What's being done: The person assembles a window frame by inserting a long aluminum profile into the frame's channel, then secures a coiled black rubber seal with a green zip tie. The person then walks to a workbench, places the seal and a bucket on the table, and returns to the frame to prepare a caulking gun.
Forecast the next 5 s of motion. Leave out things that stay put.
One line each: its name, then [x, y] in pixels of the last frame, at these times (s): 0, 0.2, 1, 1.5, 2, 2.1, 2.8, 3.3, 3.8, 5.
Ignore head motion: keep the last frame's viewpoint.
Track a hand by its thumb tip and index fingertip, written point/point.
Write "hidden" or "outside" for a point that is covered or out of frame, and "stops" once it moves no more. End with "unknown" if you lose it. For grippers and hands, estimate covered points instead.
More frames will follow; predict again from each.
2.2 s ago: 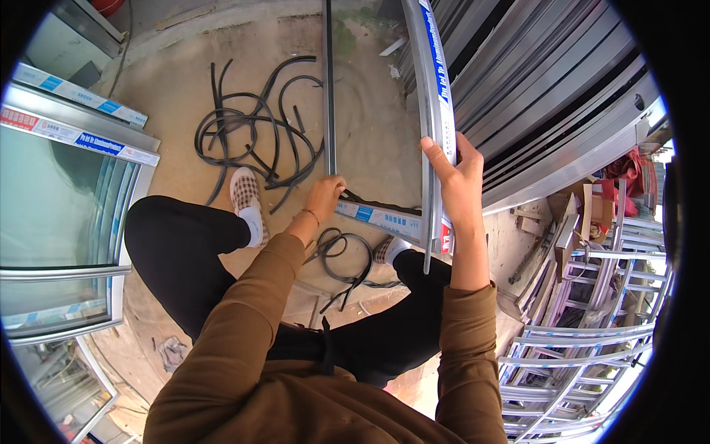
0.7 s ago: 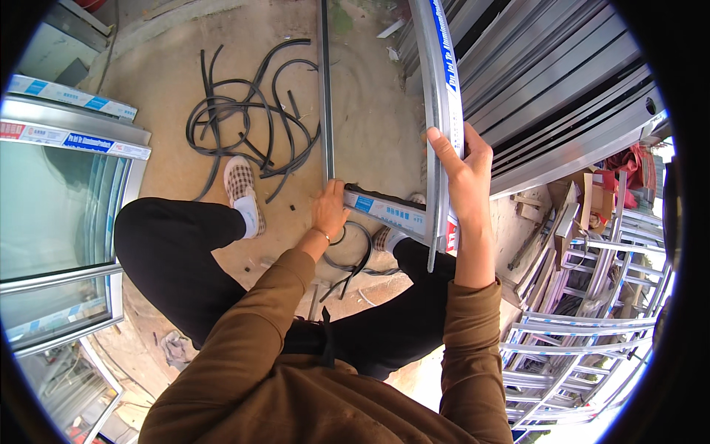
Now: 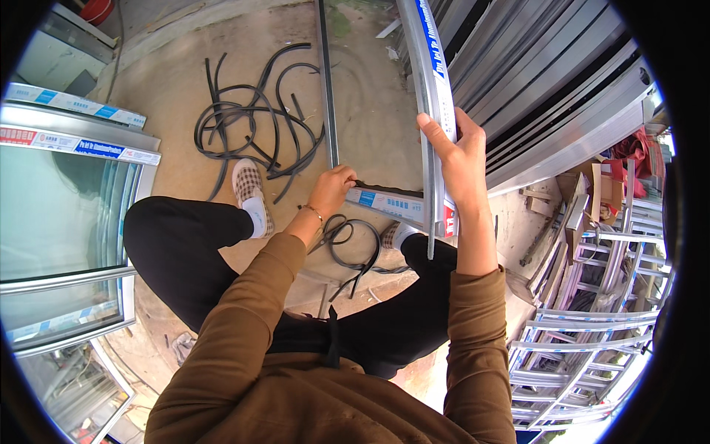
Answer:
left hand: [352, 182]/[353, 178] [351, 191]/[352, 180] [368, 199]/[358, 181] [359, 201]/[354, 183] [336, 180]/[342, 176] [336, 181]/[341, 178] [350, 201]/[342, 177] [348, 194]/[342, 179] [352, 194]/[342, 174] [305, 169]/[302, 171]

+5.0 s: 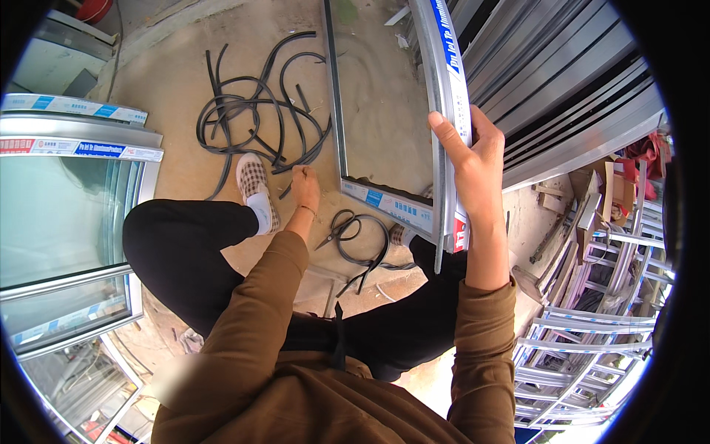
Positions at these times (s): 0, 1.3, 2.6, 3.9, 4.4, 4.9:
aluminum-framed glass window sash: [390, 100] [286, 95] [296, 99] [316, 63] [321, 114] [325, 94]
flat wooden stick: hidden hidden [227, 32] [253, 8] [276, 13] outside
left hand: [311, 167]/[308, 168] [244, 37]/[232, 39] [269, 32]/[253, 34] [310, 25]/outside [317, 13]/outside [312, 20]/outside
right hand: [432, 117]/[443, 124] [335, 184]/[327, 179] [335, 209]/[334, 190] [363, 81]/[364, 63] outside outside

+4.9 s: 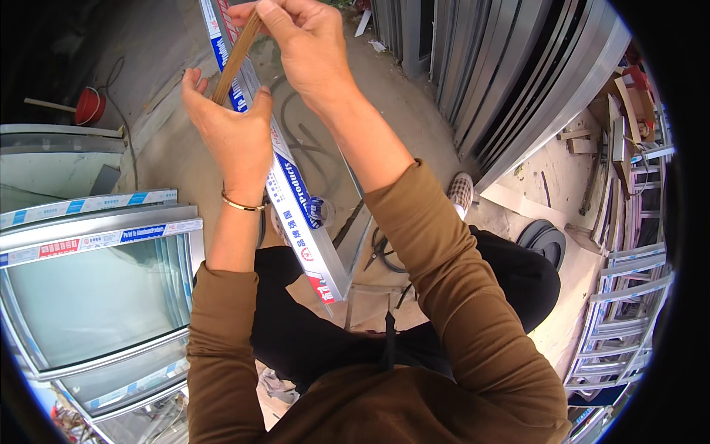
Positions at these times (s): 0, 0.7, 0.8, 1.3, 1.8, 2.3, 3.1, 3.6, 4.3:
aluminum-framed glass window sash: [302, 144] [295, 134] [294, 135] [299, 137] [301, 140] [303, 136] [301, 129] [302, 125] [297, 138]
flat wooden stick: [235, 58] [339, 203] [340, 202] [351, 195] [355, 193] [360, 190] [365, 179] [366, 188] [360, 193]
left hand: [263, 86]/[195, 71] [262, 85]/[238, 84] [259, 89]/[239, 88] [260, 86]/[242, 83] [265, 86]/[248, 78] [268, 88]/[244, 77] [263, 90]/[237, 80] stops
right hand: [267, 10]/[248, 23] [339, 130]/[339, 154] [356, 121]/[349, 147] [343, 132]/[348, 155] [351, 135]/[355, 154] [358, 142]/[362, 157] [363, 144]/[364, 160] [368, 147]/[368, 164] [361, 150]/[362, 168]

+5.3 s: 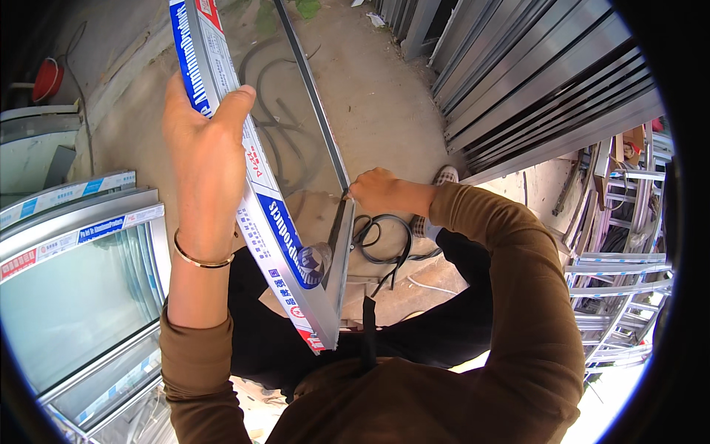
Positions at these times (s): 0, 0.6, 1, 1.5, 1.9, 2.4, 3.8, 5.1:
aluminum-framed glass window sash: [283, 144] [295, 139] [301, 137] [302, 129] [302, 132] [320, 129] [300, 93] [375, 119]
flat wooden stick: [348, 195] [353, 190] [349, 191] [331, 260] [348, 193] [350, 213] [427, 104] [361, 197]
left hand: [246, 85]/[224, 66] [251, 79]/[229, 58] [262, 77]/[231, 55] [253, 74]/[229, 52] [257, 73]/[232, 54] [287, 60]/[259, 42] [418, 134]/[400, 128] [350, 204]/[353, 193]
right hand: [358, 199]/[361, 196] [356, 189]/[361, 185] [352, 193]/[361, 190] [347, 255]/[359, 247] [353, 198]/[358, 193] [359, 213]/[369, 206] [408, 117]/[400, 55] [419, 98]/[434, 102]

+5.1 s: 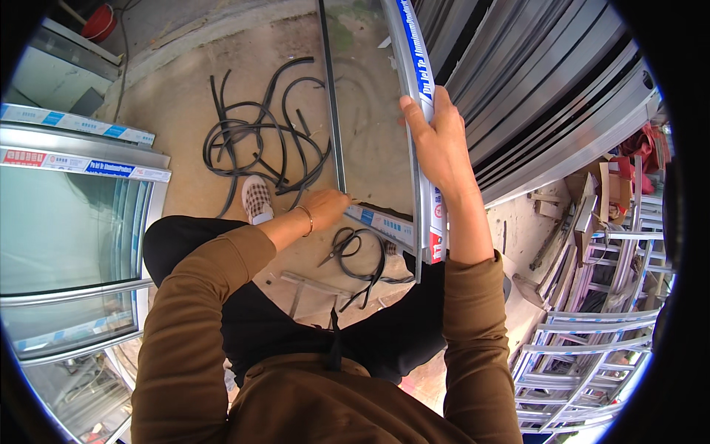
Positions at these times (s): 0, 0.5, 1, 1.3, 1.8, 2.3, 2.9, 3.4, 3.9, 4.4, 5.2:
flat wooden stick: [352, 201] [341, 199] [337, 187] [336, 183] [333, 175] [333, 180] [328, 167] [334, 176] [341, 186] [348, 197] [369, 201]
left hand: [341, 204]/[345, 197] [333, 205]/[332, 202] [331, 190]/[329, 188] [323, 148]/[330, 157] [318, 139]/[326, 160] [309, 148]/[319, 163] [306, 139]/[320, 154] [312, 155]/[323, 169] [315, 152]/[325, 165] [320, 152]/[330, 167] [331, 136]/[342, 154]
right hand: [408, 98]/[420, 109] [408, 103]/[422, 111] [410, 100]/[421, 113] [410, 99]/[419, 112] [413, 94]/[418, 99] [412, 95]/[421, 96] [417, 93]/[422, 92] [425, 95]/[429, 91] [423, 93]/[427, 91] [412, 93]/[416, 100] [410, 96]/[419, 115]

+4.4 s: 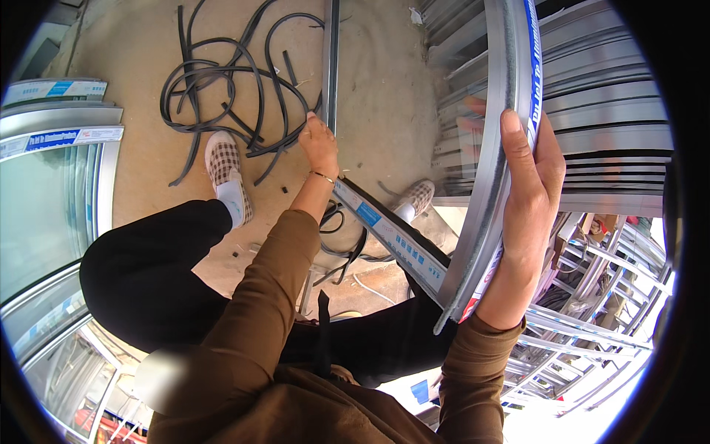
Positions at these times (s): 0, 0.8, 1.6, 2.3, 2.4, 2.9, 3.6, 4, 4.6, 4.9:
aluminum-framed glass window sash: [422, 111] [439, 123] [434, 119] [436, 122] [437, 124] [430, 115] [442, 128] [445, 135] [423, 129] [424, 125]
flat wooden stick: [338, 172] [370, 196] [406, 217] [404, 212] [409, 197] [419, 219] [339, 171] [346, 179] [446, 235] [413, 227]
left hand: [308, 110]/[319, 132] [333, 101]/[345, 129] [374, 104]/[379, 148] [378, 100]/[386, 142] [381, 96]/[392, 143] [401, 143]/[414, 166] [338, 176]/[327, 175] [341, 184]/[330, 179] [419, 243]/[403, 232] [380, 226]/[375, 221]
right hand: [509, 106]/[492, 103] [499, 106]/[489, 126] [495, 104]/[482, 103] [503, 105]/[488, 116] [504, 106]/[488, 113] [501, 106]/[487, 100] [501, 108]/[488, 123] [503, 108]/[489, 121] [500, 103]/[486, 109] [499, 104]/[483, 103]

